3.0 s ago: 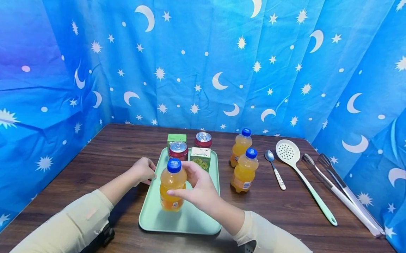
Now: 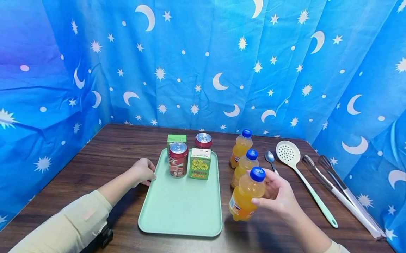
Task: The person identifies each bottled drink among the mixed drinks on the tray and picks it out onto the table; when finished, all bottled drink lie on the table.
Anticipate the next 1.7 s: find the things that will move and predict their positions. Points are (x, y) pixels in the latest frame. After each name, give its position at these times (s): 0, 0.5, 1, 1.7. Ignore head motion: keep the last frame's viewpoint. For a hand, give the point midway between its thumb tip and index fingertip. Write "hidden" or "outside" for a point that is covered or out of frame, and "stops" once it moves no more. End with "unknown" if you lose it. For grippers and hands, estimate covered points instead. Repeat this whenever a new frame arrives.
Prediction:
orange drink bottle with blue cap: (247, 195) (254, 199) (254, 204) (253, 206)
right hand: (254, 185) (260, 188) (259, 193) (259, 196)

